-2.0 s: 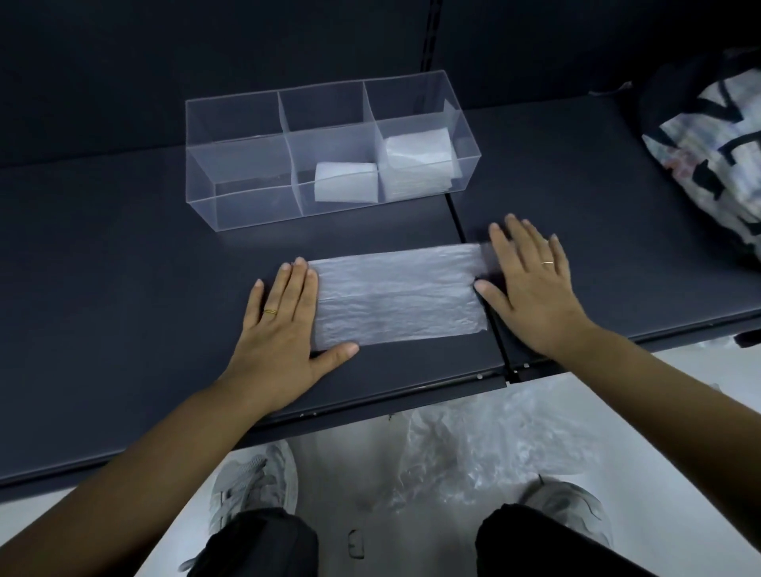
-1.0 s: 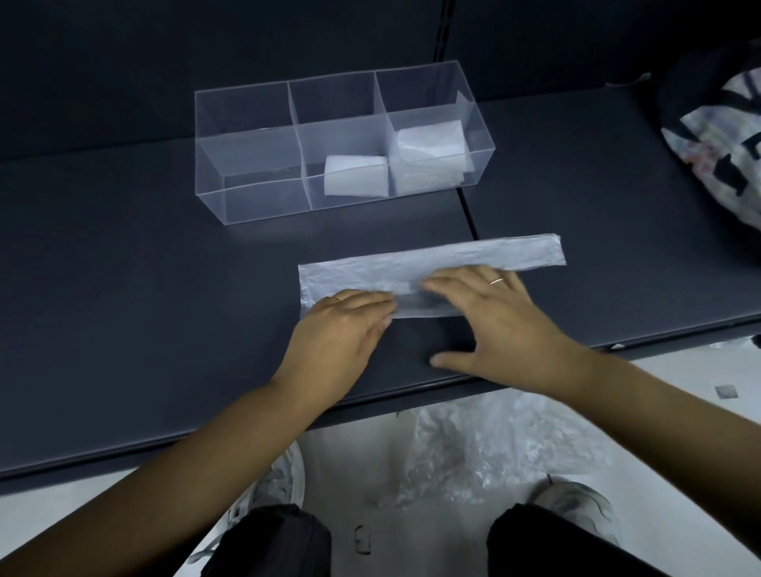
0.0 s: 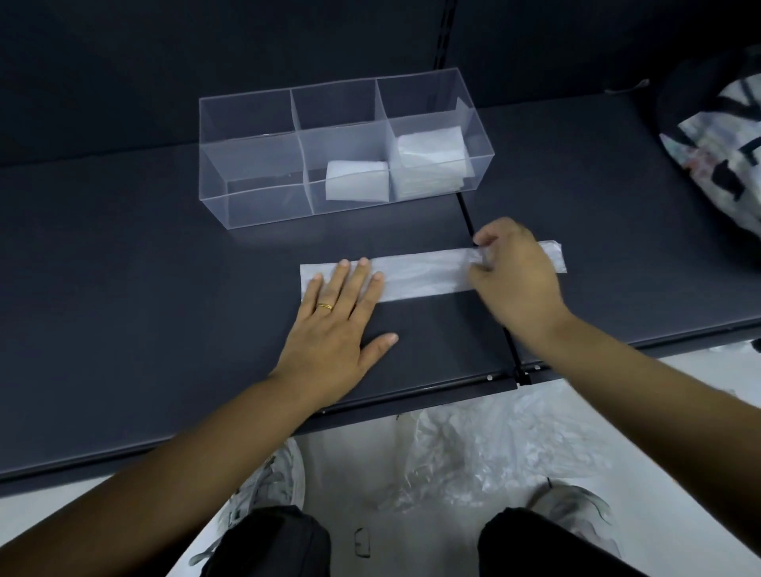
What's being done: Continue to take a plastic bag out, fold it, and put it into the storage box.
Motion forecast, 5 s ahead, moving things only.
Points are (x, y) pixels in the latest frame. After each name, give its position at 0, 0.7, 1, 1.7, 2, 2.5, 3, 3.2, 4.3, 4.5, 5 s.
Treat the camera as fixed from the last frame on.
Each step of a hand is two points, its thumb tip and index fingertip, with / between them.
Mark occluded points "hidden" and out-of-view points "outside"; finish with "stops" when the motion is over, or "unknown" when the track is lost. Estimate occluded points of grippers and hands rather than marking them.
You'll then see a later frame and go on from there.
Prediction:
translucent plastic bag: (419, 274) (430, 274) (427, 274) (421, 319) (430, 299) (398, 313) (399, 298) (400, 294) (397, 301) (397, 300) (390, 305)
left hand: (393, 330)/(374, 268) (393, 330)/(374, 272) (391, 330)/(373, 277) (532, 364)/(554, 323) (444, 268)/(476, 260) (327, 251)/(336, 238) (419, 354)/(433, 316) (415, 307)/(439, 300) (408, 323)/(379, 261) (409, 323)/(367, 256) (410, 334)/(349, 265)
right hand: (477, 264)/(474, 245) (548, 271)/(560, 237) (541, 256)/(548, 256) (541, 344)/(530, 315) (477, 298)/(448, 308) (448, 329)/(451, 315) (461, 309)/(450, 312) (453, 327)/(439, 280) (407, 312)/(424, 296) (426, 304)/(432, 297) (401, 310)/(409, 303)

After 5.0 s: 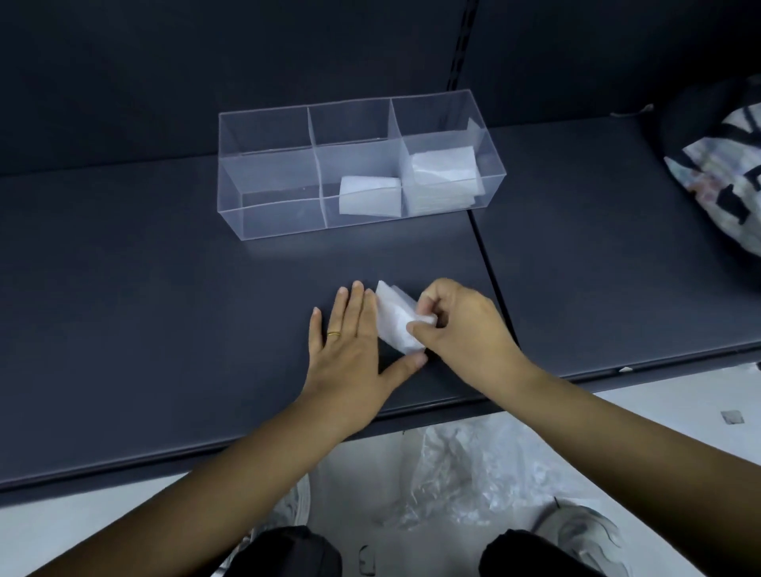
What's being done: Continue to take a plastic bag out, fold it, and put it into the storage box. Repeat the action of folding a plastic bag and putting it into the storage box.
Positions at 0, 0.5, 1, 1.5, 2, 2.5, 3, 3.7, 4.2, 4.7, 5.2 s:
translucent plastic bag: (401, 319) (385, 298) (372, 189) (368, 194) stops
translucent plastic bag: hidden hidden hidden hidden (490, 444) (529, 364) (467, 318) (431, 348) (430, 372) (415, 410) (388, 350)
left hand: (422, 349)/(362, 279) (358, 295)/(358, 270) (339, 334)/(346, 319) (381, 371)/(363, 319) (387, 371)/(363, 320) (516, 413)/(505, 353) (386, 324)/(367, 287) (442, 267)/(439, 277) (362, 283)/(366, 305) (485, 268)/(472, 236) (302, 250)/(307, 254)
right hand: (412, 324)/(421, 318) (406, 281)/(406, 269) (400, 161)/(403, 156) (429, 328)/(439, 338) (517, 425)/(534, 441) (607, 300)/(582, 303) (603, 248)/(615, 237) (501, 327)/(503, 328) (571, 255)/(526, 284) (465, 298)/(453, 291) (577, 255)/(554, 261)

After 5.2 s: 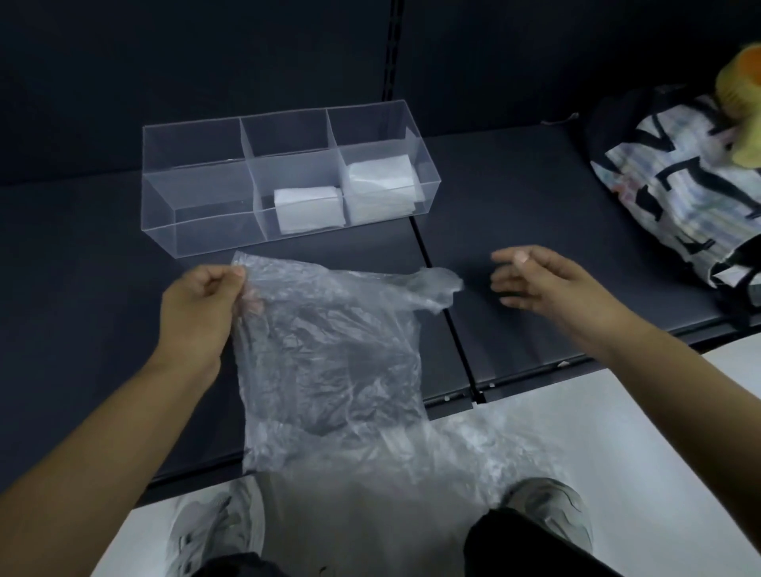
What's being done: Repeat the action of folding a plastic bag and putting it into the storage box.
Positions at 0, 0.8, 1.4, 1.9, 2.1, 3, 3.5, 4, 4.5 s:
translucent plastic bag: (333, 363) (319, 357) (316, 364) (357, 346) (364, 355) (344, 328) (349, 319) (342, 328) (342, 320)
left hand: (238, 266)/(243, 269) (225, 266)/(232, 271) (234, 266)/(239, 273) (252, 240)/(266, 249) (259, 321)/(278, 331) (292, 396)/(294, 401) (263, 389)/(269, 399) (254, 382)/(255, 385) (252, 391)/(251, 415)
right hand: (508, 257)/(490, 264) (467, 267)/(465, 268) (472, 266)/(481, 299) (522, 246)/(522, 237) (473, 420)/(462, 394) (474, 413)/(463, 365) (530, 373)/(515, 357) (504, 410)/(514, 407) (532, 343)/(551, 379)

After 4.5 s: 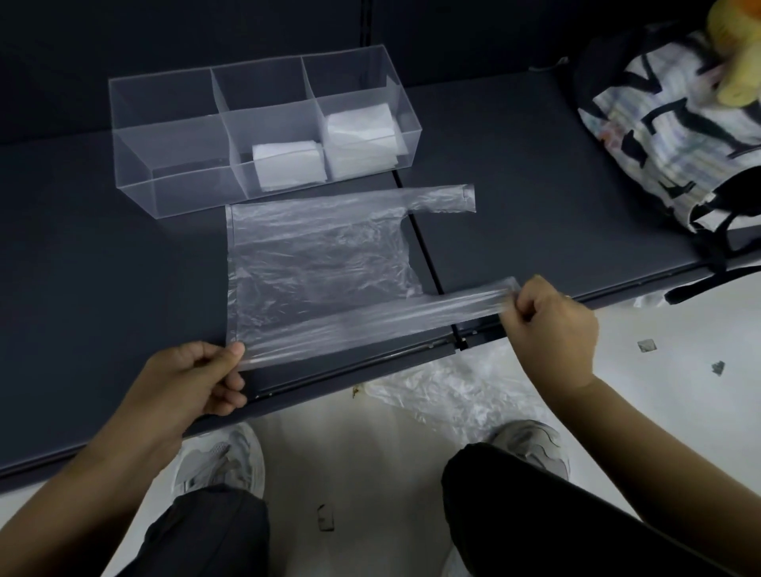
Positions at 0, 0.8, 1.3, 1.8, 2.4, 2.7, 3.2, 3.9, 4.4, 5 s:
translucent plastic bag: (327, 274) (335, 289) (339, 297) (326, 305) (332, 295) (320, 299) (313, 274) (325, 265) (312, 282) (335, 271)
left hand: (241, 344)/(242, 366) (243, 354)/(251, 370) (255, 372)/(220, 416) (291, 292)/(264, 238) (300, 407)/(310, 357) (270, 393)/(285, 376) (208, 263)/(217, 267) (280, 283)/(273, 242) (317, 318)/(270, 258) (341, 345)/(322, 288)
right hand: (513, 289)/(529, 321) (562, 256)/(508, 295) (531, 309)/(543, 287) (310, 279)/(320, 225) (376, 405)/(363, 342) (437, 354)/(433, 351) (476, 232)/(484, 254) (447, 219)/(456, 221) (318, 293)/(320, 240) (414, 311)/(408, 291)

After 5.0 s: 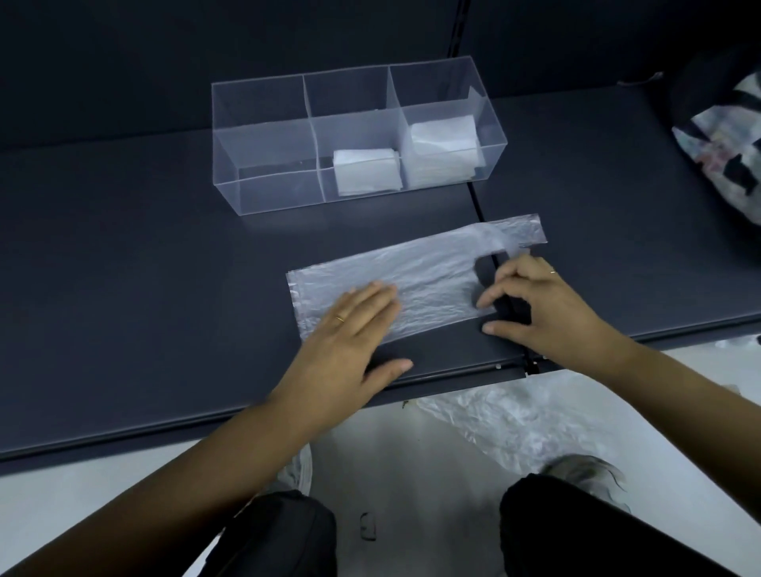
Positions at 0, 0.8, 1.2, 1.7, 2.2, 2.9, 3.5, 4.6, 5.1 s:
translucent plastic bag: (404, 280) (399, 279) (397, 273) (400, 271) (400, 264) (410, 268) (440, 296) (448, 297) (436, 296)
left hand: (411, 357)/(394, 296) (379, 323)/(386, 308) (326, 298)/(333, 299) (368, 308)/(364, 280) (395, 333)/(361, 274) (393, 333)/(364, 272) (519, 384)/(508, 296) (529, 382)/(497, 308) (466, 295)/(481, 312)
right hand: (483, 328)/(479, 307) (445, 361)/(433, 269) (460, 264)/(465, 273) (450, 243)/(458, 261) (387, 314)/(386, 256) (516, 239)/(521, 232) (572, 340)/(577, 319) (593, 351)/(585, 325) (542, 304)/(507, 262)

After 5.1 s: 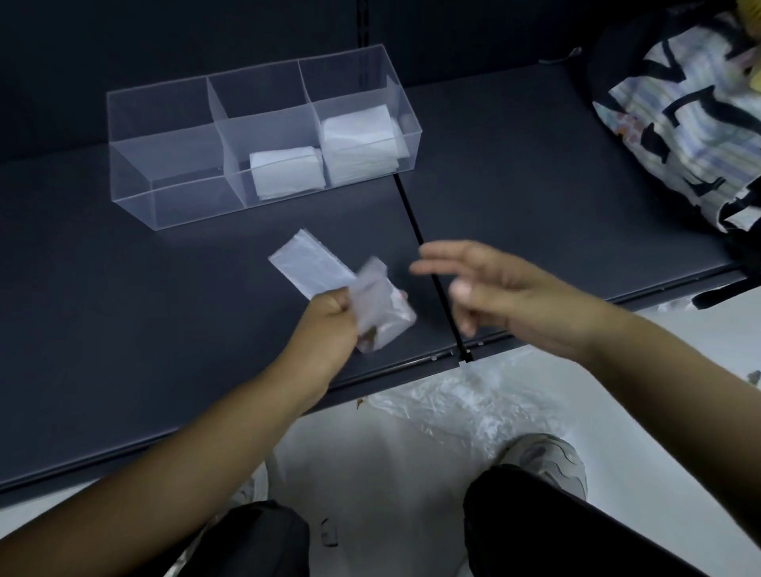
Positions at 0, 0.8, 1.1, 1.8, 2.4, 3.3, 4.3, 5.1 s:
translucent plastic bag: (357, 295) (342, 298) (334, 285) (331, 283) (326, 276) (324, 277) (301, 211) (280, 164)
left hand: (387, 290)/(403, 306) (262, 219)/(274, 215) (407, 378)/(378, 294) (335, 308)/(352, 290) (277, 266)/(283, 252) (340, 294)/(297, 246) (300, 243)/(305, 227) (324, 343)/(309, 292)
right hand: (446, 294)/(420, 254) (381, 324)/(393, 311) (378, 312)/(390, 305) (395, 310)/(381, 254) (351, 281)/(353, 281) (339, 282)/(347, 273) (324, 204)/(331, 188) (315, 139)/(321, 124)

